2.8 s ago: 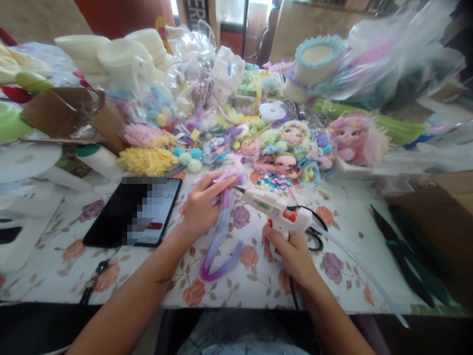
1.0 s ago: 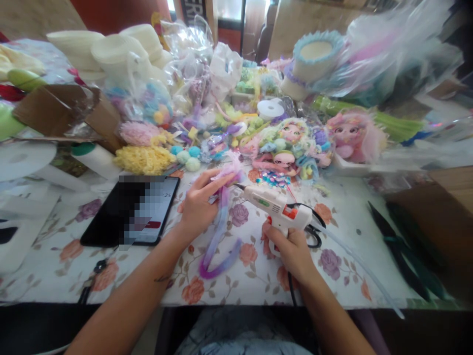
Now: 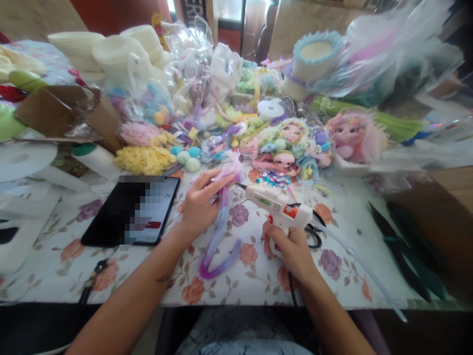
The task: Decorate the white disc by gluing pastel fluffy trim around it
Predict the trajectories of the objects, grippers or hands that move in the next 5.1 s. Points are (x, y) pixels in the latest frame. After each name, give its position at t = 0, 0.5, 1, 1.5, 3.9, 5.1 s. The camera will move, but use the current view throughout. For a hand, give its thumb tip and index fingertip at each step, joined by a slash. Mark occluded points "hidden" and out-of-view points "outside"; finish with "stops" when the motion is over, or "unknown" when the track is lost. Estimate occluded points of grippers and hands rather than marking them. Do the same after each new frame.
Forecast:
white hot glue gun: (279, 207) (278, 207) (278, 206) (284, 208) (374, 213) (315, 213)
pastel fluffy trim: (217, 234) (217, 234) (217, 233) (217, 231) (180, 224) (181, 218)
white disc: (231, 192) (232, 192) (230, 188) (229, 183) (241, 195) (232, 192)
left hand: (223, 189)/(235, 176) (224, 190)/(236, 176) (224, 189)/(233, 174) (221, 185)/(224, 168) (236, 201)/(236, 178) (228, 192)/(234, 177)
right hand: (263, 225)/(267, 242) (263, 224)/(266, 240) (263, 222)/(259, 225) (265, 221)/(259, 217) (155, 270)/(169, 275) (295, 229)/(287, 220)

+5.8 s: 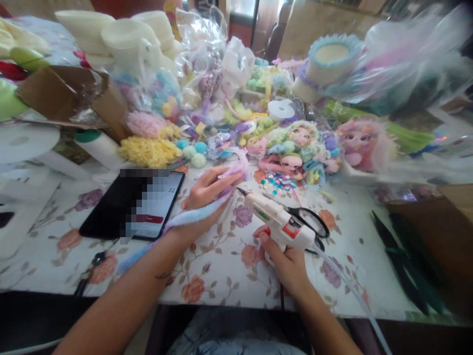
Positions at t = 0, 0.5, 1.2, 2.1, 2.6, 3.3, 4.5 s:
right hand: (260, 233)/(256, 239) (260, 234)/(257, 245) (259, 233)/(257, 245) (260, 233)/(261, 249) (261, 233)/(261, 247) (262, 232)/(262, 247) (264, 231)/(262, 242)

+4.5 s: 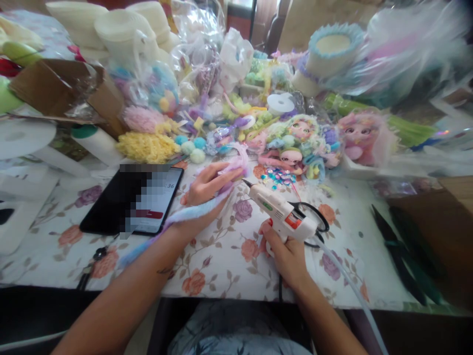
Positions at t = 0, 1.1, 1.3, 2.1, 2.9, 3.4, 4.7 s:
white hot glue gun: (282, 211) (284, 210) (283, 210) (277, 213) (281, 213) (284, 210) (379, 206)
pastel fluffy trim: (188, 212) (188, 212) (188, 212) (188, 213) (188, 213) (188, 212) (194, 194)
white disc: (231, 195) (232, 194) (232, 195) (231, 195) (231, 195) (232, 194) (241, 180)
left hand: (236, 188)/(243, 170) (235, 187)/(244, 171) (235, 187)/(244, 171) (237, 187)/(243, 171) (236, 188)/(244, 171) (235, 187)/(243, 171) (236, 185)/(235, 161)
right hand: (264, 225)/(262, 236) (265, 222)/(262, 233) (265, 223)/(262, 234) (260, 227)/(262, 244) (262, 224)/(262, 237) (265, 223)/(261, 232) (358, 211)/(355, 214)

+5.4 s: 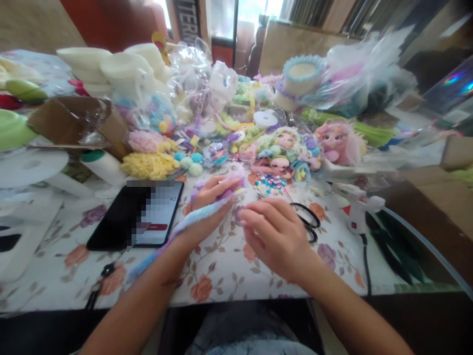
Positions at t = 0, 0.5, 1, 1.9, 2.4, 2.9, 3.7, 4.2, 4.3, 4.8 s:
pastel fluffy trim: (194, 216) (190, 216) (248, 174) (242, 204) (246, 202) (249, 205) stops
white disc: (238, 195) hidden hidden (244, 221) (245, 221) (245, 222) stops
right hand: (250, 222)/(240, 218) (203, 206)/(195, 205) (250, 129)/(243, 133) (250, 198)/(239, 192) (248, 191)/(244, 192) (257, 199)/(253, 198) (250, 206)/(252, 209) (251, 206)/(254, 210) stops

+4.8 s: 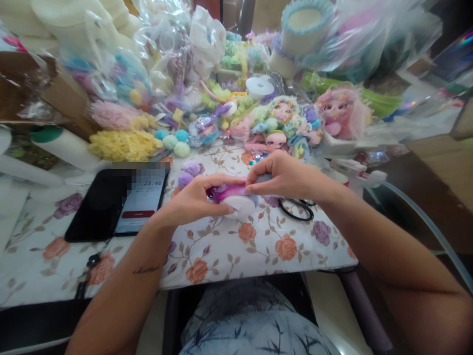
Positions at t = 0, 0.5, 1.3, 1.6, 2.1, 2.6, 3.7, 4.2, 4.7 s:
pastel fluffy trim: (241, 189) (241, 189) (242, 190) (242, 190) (243, 191) (250, 187) (246, 187) (248, 185) (255, 187)
white disc: (239, 207) (239, 207) (239, 208) (239, 208) (239, 209) (242, 207) (247, 204) stops
left hand: (235, 210)/(244, 183) (235, 210)/(244, 182) (235, 210)/(245, 182) (235, 210)/(244, 182) (236, 211)/(246, 183) (237, 209)/(244, 172) (243, 208)/(242, 166) (249, 202)/(238, 162) (249, 203)/(238, 159)
right hand: (246, 189)/(249, 193) (248, 190)/(250, 195) (250, 193)/(249, 197) (249, 194)/(250, 197) (250, 195)/(251, 198) (261, 180)/(261, 184) (252, 187)/(257, 188) (256, 184)/(256, 189) (267, 179)/(265, 186)

